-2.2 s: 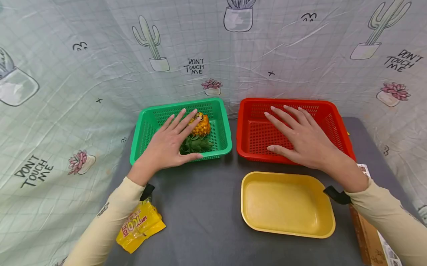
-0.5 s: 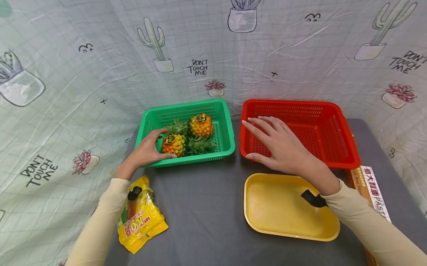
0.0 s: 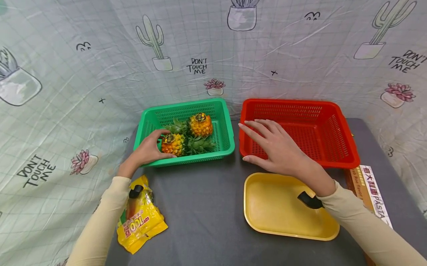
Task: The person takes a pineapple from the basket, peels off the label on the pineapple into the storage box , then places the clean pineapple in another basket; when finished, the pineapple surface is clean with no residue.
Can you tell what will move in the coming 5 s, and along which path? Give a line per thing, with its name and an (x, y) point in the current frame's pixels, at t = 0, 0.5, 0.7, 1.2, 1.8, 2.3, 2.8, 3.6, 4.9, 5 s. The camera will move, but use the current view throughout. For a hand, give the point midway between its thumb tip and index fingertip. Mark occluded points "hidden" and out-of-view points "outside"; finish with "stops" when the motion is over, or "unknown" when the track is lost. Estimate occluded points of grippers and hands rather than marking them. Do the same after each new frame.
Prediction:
small pineapple: (178, 144) (178, 144) (178, 144) (178, 144) (176, 143) (177, 144) (177, 143) (172, 138) (172, 169) (173, 172)
round black and yellow label sticker: (168, 138) (168, 138) (168, 138) (168, 138) (168, 139) (167, 141) (166, 139) (158, 136) (154, 164) (157, 168)
left hand: (171, 144) (172, 144) (172, 144) (172, 144) (171, 145) (172, 145) (170, 144) (164, 141) (164, 169) (165, 172)
right hand: (240, 143) (231, 149) (228, 150) (217, 155) (208, 159) (210, 156) stops

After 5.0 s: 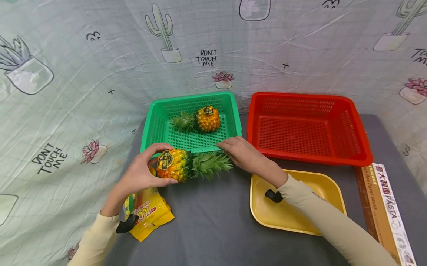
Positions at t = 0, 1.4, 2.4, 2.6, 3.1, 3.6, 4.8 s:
small pineapple: (181, 166) (207, 177) (206, 178) (205, 178) (205, 180) (205, 180) (208, 178)
round black and yellow label sticker: (165, 160) (196, 170) (196, 172) (195, 172) (195, 174) (196, 174) (229, 169)
left hand: (173, 165) (201, 174) (201, 177) stops
right hand: (219, 149) (218, 149) (208, 158) (203, 166) (198, 168) (197, 168) (231, 165)

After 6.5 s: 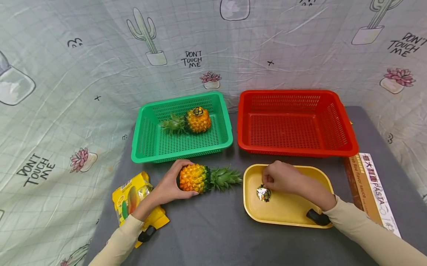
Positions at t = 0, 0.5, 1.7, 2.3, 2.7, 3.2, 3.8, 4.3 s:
left hand: (194, 178) (193, 178) (193, 178) (193, 178) (192, 181) (168, 153) (132, 135) (137, 141)
right hand: (266, 187) (266, 188) (202, 172) (199, 179) stops

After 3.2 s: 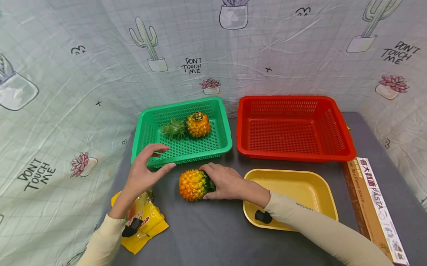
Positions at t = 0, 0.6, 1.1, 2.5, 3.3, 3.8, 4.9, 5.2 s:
small pineapple: (198, 185) (198, 185) (199, 185) (196, 182) (233, 146) (257, 123) (265, 113) (265, 116)
left hand: (168, 157) (132, 140) (137, 146) stops
right hand: (199, 184) (200, 184) (200, 184) (197, 181) (234, 148) (259, 125) (267, 115) (267, 117)

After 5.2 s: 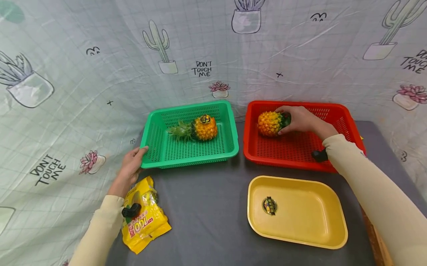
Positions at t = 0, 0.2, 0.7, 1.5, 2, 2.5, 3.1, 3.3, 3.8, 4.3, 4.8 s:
right hand: (276, 123) (276, 123) (277, 125) (268, 117) (246, 116) (223, 116) (204, 112) (203, 114) (201, 117) (199, 122) (198, 125)

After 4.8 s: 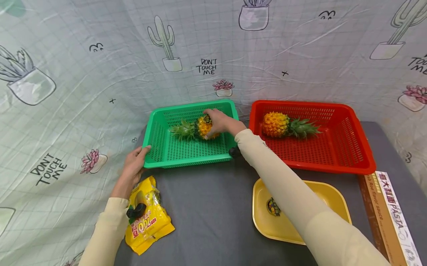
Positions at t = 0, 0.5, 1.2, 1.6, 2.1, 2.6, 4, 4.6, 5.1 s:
small pineapple: (203, 128) (204, 129) (203, 130) (203, 129) (200, 129) (203, 133) (206, 189) (213, 197) (213, 198)
right hand: (201, 124) (203, 127) (201, 127) (201, 127) (200, 128) (202, 131) (209, 186) (214, 194) (215, 198)

